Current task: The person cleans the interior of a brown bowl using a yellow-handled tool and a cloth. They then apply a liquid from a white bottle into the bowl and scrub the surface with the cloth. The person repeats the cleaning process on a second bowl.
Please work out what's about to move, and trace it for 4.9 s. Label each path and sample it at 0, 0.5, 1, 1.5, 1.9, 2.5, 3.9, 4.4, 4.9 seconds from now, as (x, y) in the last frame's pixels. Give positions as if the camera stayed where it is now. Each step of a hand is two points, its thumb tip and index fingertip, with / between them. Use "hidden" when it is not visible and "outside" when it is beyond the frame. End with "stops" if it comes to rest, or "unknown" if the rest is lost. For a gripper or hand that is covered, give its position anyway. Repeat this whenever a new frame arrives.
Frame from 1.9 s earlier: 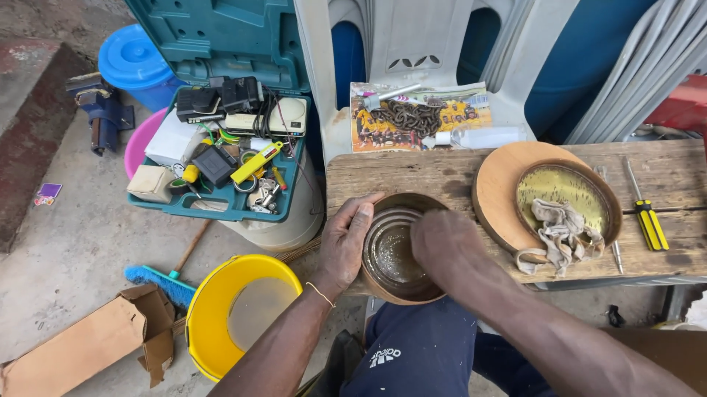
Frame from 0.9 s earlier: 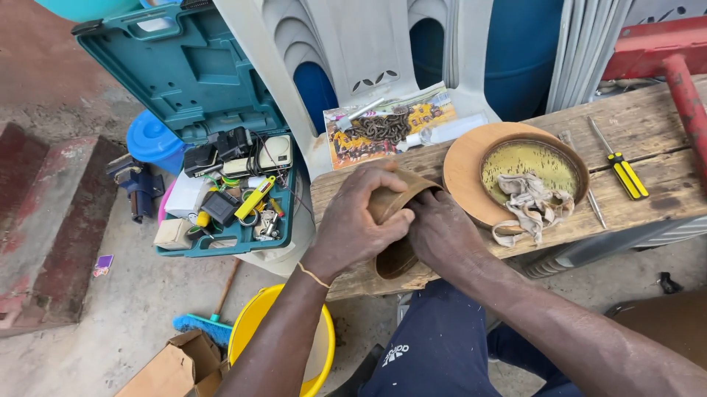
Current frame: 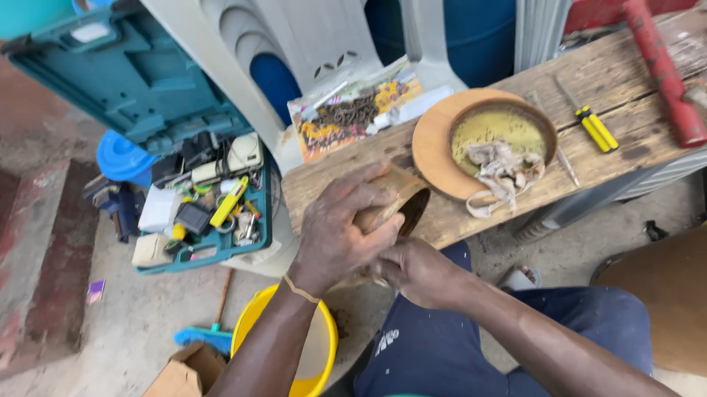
brown metal bowl with ridged base: (392, 207) (387, 212) (382, 232) (372, 211) (365, 207) (354, 191) (360, 200) (348, 215) (352, 230)
small brown-stained scrubbing cloth: (370, 273) hidden hidden hidden hidden (328, 238) (337, 245) (375, 224) hidden
left hand: (401, 221)/(393, 201) (399, 223)/(388, 204) (391, 230)/(382, 211) (385, 247)/(359, 201) (411, 162)/(357, 135) (350, 204)/(343, 156) (354, 215)/(341, 166) (346, 227)/(329, 181) (379, 209)/(355, 172)
right hand: (383, 273)/(369, 272) (394, 250)/(386, 244) (395, 245)/(393, 250) (376, 213)/(377, 219) (381, 220)/(374, 220) (323, 244)/(320, 246) (324, 246)/(328, 243) (384, 217)/(373, 202) (353, 226)/(353, 227)

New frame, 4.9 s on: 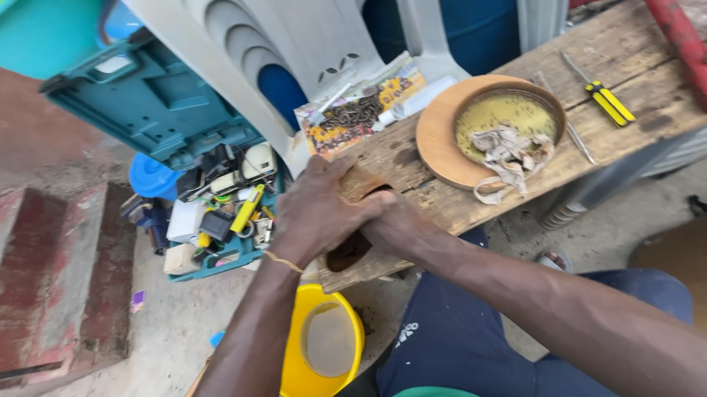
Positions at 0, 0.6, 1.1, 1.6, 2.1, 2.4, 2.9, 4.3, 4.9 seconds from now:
brown metal bowl with ridged base: (353, 215) (329, 216) (334, 190) (343, 195) (345, 194) (345, 196) (355, 205) (351, 227) (344, 227)
small brown-stained scrubbing cloth: hidden hidden hidden hidden (357, 241) (409, 214) (405, 218) (378, 173) (349, 240)
left hand: (377, 192)/(353, 159) (346, 214)/(327, 178) (341, 206)/(311, 170) (350, 211)/(317, 175) (351, 218)/(315, 181) (330, 201)/(321, 171) (362, 170)/(362, 149) (313, 212)/(320, 246) (300, 232)/(311, 261)
right hand: (361, 214)/(361, 215) (348, 235)/(354, 240) (355, 213)/(362, 216) (346, 225)/(337, 227) (339, 237)/(335, 242) (418, 207)/(410, 198) (413, 201)/(403, 193) (362, 183)/(387, 178) (367, 230)/(367, 227)

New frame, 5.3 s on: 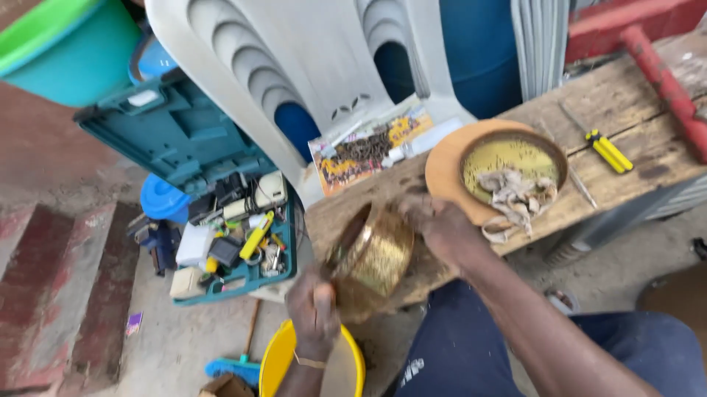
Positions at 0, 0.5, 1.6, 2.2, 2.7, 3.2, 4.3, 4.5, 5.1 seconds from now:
brown metal bowl with ridged base: (370, 256) (361, 238) (348, 264) (350, 258) (362, 258) (360, 267) (342, 303) (357, 293) (363, 262)
small brown-stained scrubbing cloth: (413, 210) (359, 276) (377, 212) (376, 210) (405, 208) (369, 256) (334, 295) (375, 244) (417, 224)
left hand: (315, 276)/(323, 293) (329, 248)/(341, 275) (299, 258)/(304, 293) (304, 268)/(312, 299) (316, 266)/(322, 281) (336, 246)/(333, 275) (298, 278)/(304, 310) (302, 272)/(317, 291) (309, 274)/(324, 277)
right hand: (394, 205)/(393, 198) (374, 265)/(368, 248) (402, 226)/(393, 227) (383, 210)/(382, 201) (396, 205)/(401, 198) (375, 265)/(375, 253) (356, 274)/(338, 275) (359, 242)/(349, 236) (401, 223)/(394, 212)

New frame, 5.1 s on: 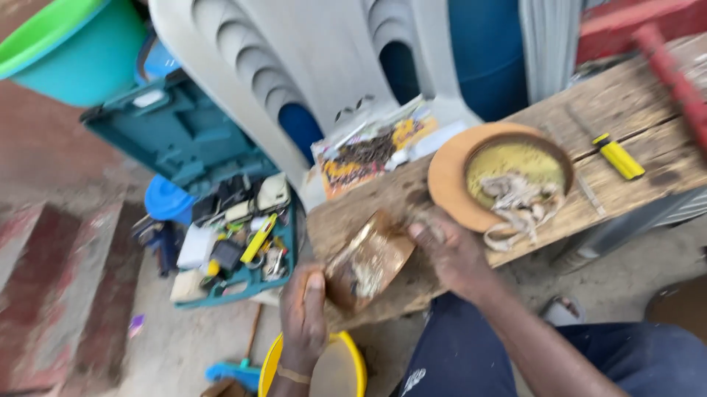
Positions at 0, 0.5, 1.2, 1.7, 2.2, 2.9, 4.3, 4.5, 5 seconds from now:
brown metal bowl with ridged base: (369, 262) (360, 277) (362, 246) (357, 248) (366, 261) (353, 265) (351, 268) (367, 260) (352, 275)
small brown-stained scrubbing cloth: (425, 226) (376, 226) (323, 299) (353, 304) (397, 227) (342, 269) hidden hidden (352, 246)
left hand: (315, 272)/(330, 276) (311, 262)/(314, 295) (311, 262)/(315, 284) (306, 243)/(332, 278) (314, 249)/(340, 291) (298, 256)/(315, 285) (312, 237)/(325, 260) (312, 249)/(311, 273) (315, 260)/(303, 286)
right hand: (409, 225)/(402, 213) (370, 238)/(367, 220) (328, 299)/(320, 293) (364, 299)/(348, 289) (391, 234)/(381, 230) (358, 256)/(378, 273) (362, 253)/(359, 249) (316, 280)/(332, 286) (343, 247)/(343, 238)

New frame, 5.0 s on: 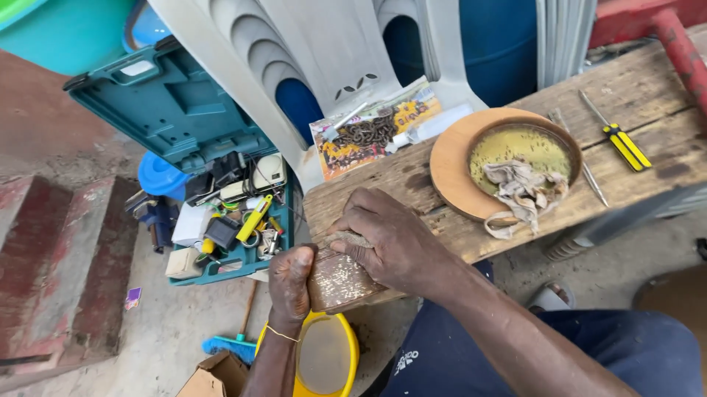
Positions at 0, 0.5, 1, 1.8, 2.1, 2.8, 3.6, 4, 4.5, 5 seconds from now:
brown metal bowl with ridged base: (346, 270) (348, 281) (349, 262) (341, 261) (353, 264) (348, 270) (333, 257) (334, 244) (337, 248) (343, 251)
small brown-stained scrubbing cloth: (347, 241) (347, 262) (422, 220) (409, 228) (405, 231) (360, 290) (366, 250) (345, 205) (346, 240) (348, 276)
left hand: (309, 255)/(296, 281) (310, 256)/(301, 281) (293, 247)/(321, 243) (304, 231)/(304, 268) (295, 249)/(288, 281) (300, 245)/(294, 281) (277, 229)/(295, 230) (273, 228)/(294, 234) (279, 225)/(297, 232) (279, 230)/(300, 234)
right hand: (338, 243)/(338, 233) (349, 280)/(343, 254) (422, 211)/(422, 198) (332, 270)/(325, 257) (392, 238)/(389, 229) (356, 289)/(350, 270) (357, 256)/(362, 237) (350, 222)/(346, 211) (364, 228)/(357, 211) (345, 276)/(336, 264)

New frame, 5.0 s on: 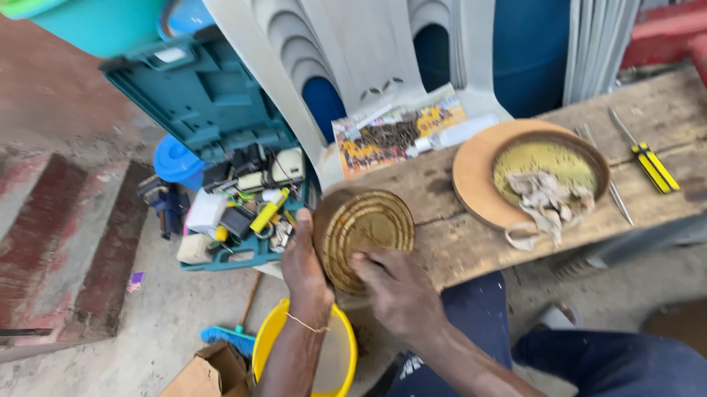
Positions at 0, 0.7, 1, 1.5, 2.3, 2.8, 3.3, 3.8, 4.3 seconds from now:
small brown-stained scrubbing cloth: (368, 264) hidden hidden hidden (426, 241) (380, 221) (358, 250) (380, 285) (432, 254)
left hand: (303, 213)/(322, 219) (308, 201)/(323, 221) (310, 206)/(323, 219) (312, 204)/(327, 218) (316, 209)/(334, 226) (310, 207)/(329, 223) (298, 215)/(318, 225) (299, 215)/(320, 221) (312, 210)/(329, 218)
right hand: (366, 263)/(357, 251) (404, 255)/(398, 252) (348, 243)/(349, 252) (364, 240)/(359, 248) (434, 236)/(432, 222) (376, 245)/(374, 233) (362, 269)/(354, 256) (391, 284)/(385, 275) (449, 253)/(436, 235)

